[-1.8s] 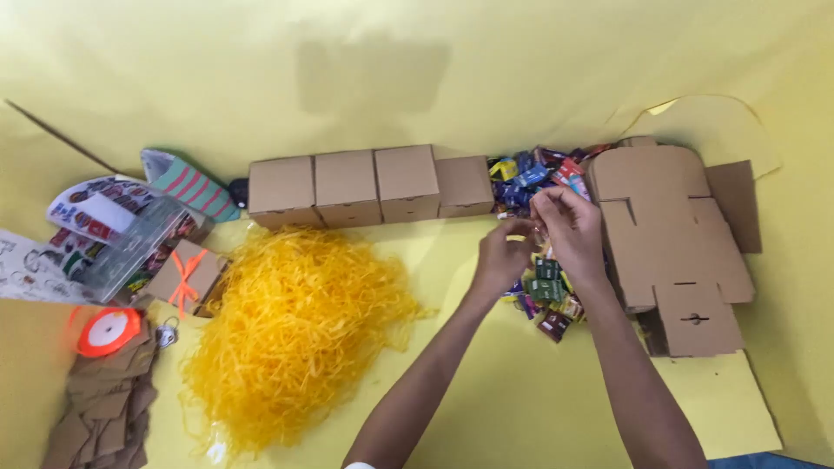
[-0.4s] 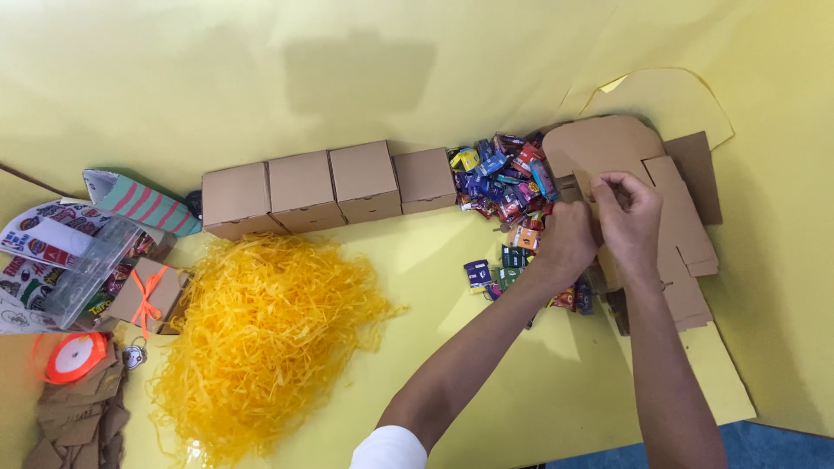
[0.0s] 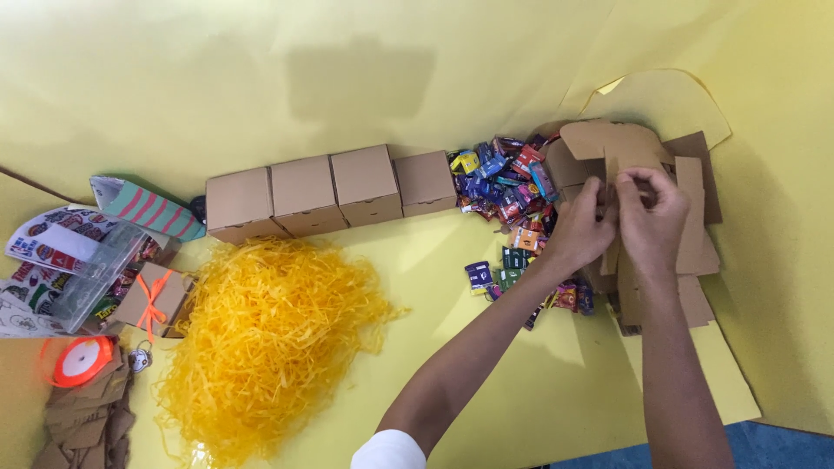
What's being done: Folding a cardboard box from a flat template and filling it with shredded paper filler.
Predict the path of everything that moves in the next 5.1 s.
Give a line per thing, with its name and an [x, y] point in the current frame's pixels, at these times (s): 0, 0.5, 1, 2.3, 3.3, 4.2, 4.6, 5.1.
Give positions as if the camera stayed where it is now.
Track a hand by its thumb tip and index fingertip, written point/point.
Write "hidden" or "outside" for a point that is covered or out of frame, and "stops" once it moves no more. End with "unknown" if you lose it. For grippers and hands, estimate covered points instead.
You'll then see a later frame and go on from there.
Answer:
brown cardboard box template: [635, 208] [510, 206] [386, 242] [376, 239] [372, 245] [355, 221] [348, 216] [343, 207]
left hand: [619, 200]/[605, 206] [477, 201]/[469, 166] [354, 239]/[353, 217] [350, 255]/[344, 217] [351, 227]/[345, 224] [356, 248]/[341, 219] [346, 242]/[327, 212] [345, 230]/[316, 202]
right hand: [624, 178]/[617, 176] [568, 173]/[604, 142] [459, 213]/[460, 192] [444, 225]/[437, 197] [434, 227]/[430, 238] [418, 242]/[413, 203] [409, 258]/[436, 232] [420, 258]/[422, 232]

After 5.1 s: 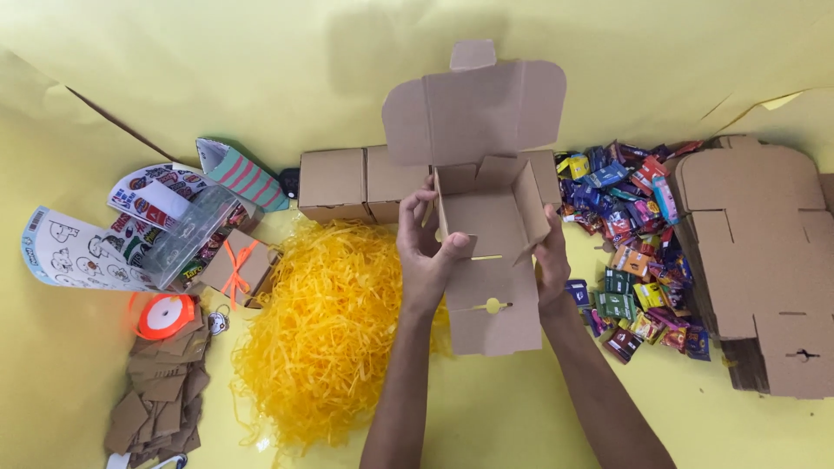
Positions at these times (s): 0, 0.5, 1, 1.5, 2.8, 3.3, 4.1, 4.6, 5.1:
brown cardboard box template: [482, 215] [483, 214] [491, 214] [504, 215] [491, 198] [502, 184] [513, 212] [514, 202] [502, 208]
left hand: [465, 235]/[432, 198] [461, 223]/[435, 195] [463, 224]/[442, 194] [485, 233]/[456, 197] [469, 219]/[446, 194] [481, 243]/[465, 196] [522, 277]/[460, 201] [506, 237]/[476, 187] [495, 228]/[506, 237]
right hand: [527, 272]/[533, 244] [509, 283]/[541, 240] [565, 247]/[556, 222] [536, 243]/[540, 187] [524, 250]/[538, 203] [530, 240]/[601, 178] [531, 241]/[571, 216] [521, 227]/[554, 186] [501, 230]/[530, 194]

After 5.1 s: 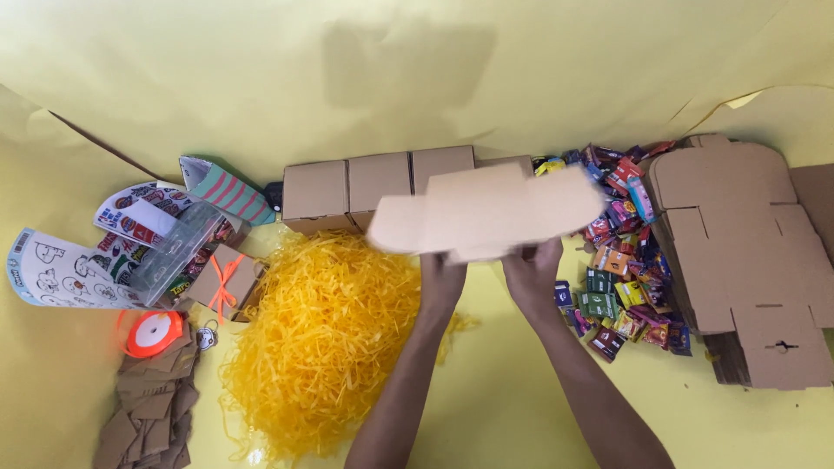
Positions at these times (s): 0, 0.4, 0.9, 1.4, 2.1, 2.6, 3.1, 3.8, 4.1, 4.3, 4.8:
brown cardboard box template: [485, 215] [486, 268] [507, 298] [512, 308] [480, 264] [492, 192] [443, 207] [445, 222] [452, 245] [450, 248] [460, 254]
left hand: [478, 235]/[489, 243] [487, 237]/[482, 236] [492, 255]/[475, 238] [479, 282]/[482, 244] [473, 245]/[476, 241] [456, 222]/[425, 184] [436, 224]/[407, 196] [435, 234]/[424, 224] [429, 246]/[426, 250] [425, 248]/[424, 260] [440, 255]/[430, 255]
right hand: [486, 237]/[512, 200] [494, 238]/[514, 206] [532, 269]/[544, 248] [560, 283]/[566, 265] [517, 224]/[519, 217] [557, 209]/[523, 196] [525, 217]/[512, 196] [500, 241]/[505, 201] [499, 256]/[502, 221] [496, 260]/[499, 227] [495, 265]/[491, 225]

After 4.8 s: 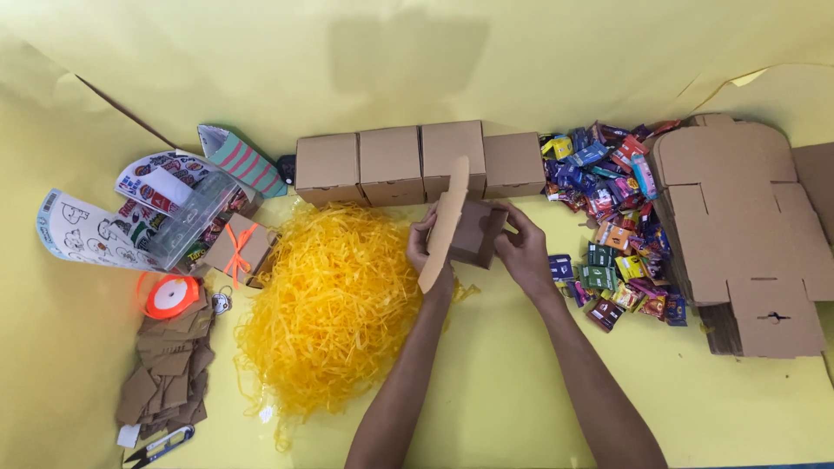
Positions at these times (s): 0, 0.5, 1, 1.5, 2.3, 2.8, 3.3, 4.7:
brown cardboard box template: [465, 229] [458, 228] [459, 229] [453, 228] [454, 228] [453, 229] [468, 225] [482, 215]
left hand: [446, 230]/[436, 230] [437, 226]/[431, 229] [436, 225]/[432, 230] [427, 225]/[420, 225] [431, 228]/[420, 220] [432, 223]/[421, 224] [455, 218]/[439, 216] [459, 225]/[435, 203]
right hand: [498, 239]/[495, 201] [491, 243]/[488, 203] [491, 241]/[486, 202] [489, 240]/[482, 205] [489, 243]/[482, 206] [489, 246]/[483, 204] [523, 223]/[493, 202] [511, 213]/[543, 189]

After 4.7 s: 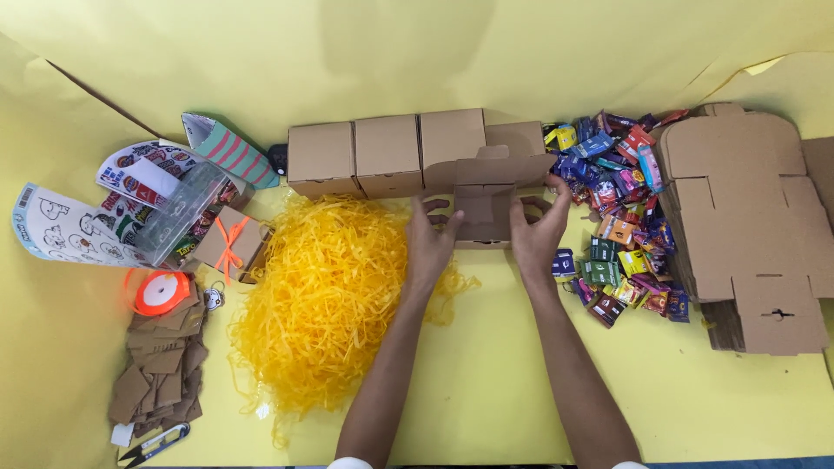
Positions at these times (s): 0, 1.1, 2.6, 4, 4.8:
strand of yellow shredded paper: hidden hidden [414, 272] [431, 230] [453, 242]
left hand: [460, 216]/[434, 193] [457, 218]/[456, 205] [384, 199]/[392, 227] [380, 212]/[386, 216] [446, 242]/[447, 245]
right hand: [514, 204]/[547, 179] [508, 206]/[511, 192] [426, 285]/[434, 285] [469, 248]/[463, 238] [458, 242]/[456, 240]

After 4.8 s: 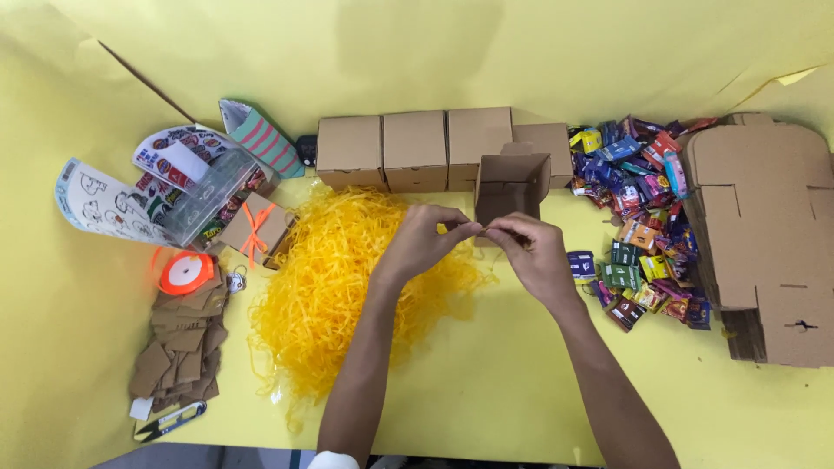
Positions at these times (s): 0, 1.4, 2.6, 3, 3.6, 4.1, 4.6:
strand of yellow shredded paper: [482, 231] [506, 236] [485, 228] [486, 230] [487, 222] stops
left hand: [476, 229]/[477, 233] [490, 224]/[493, 200] [467, 239]/[471, 256] [470, 236]/[474, 251] [474, 230]/[478, 245] stops
right hand: [486, 231]/[484, 229] [508, 238]/[502, 229] [509, 222]/[493, 224] [503, 224]/[488, 214] [500, 219]/[492, 211] [505, 214]/[492, 209] [502, 220]/[492, 214]

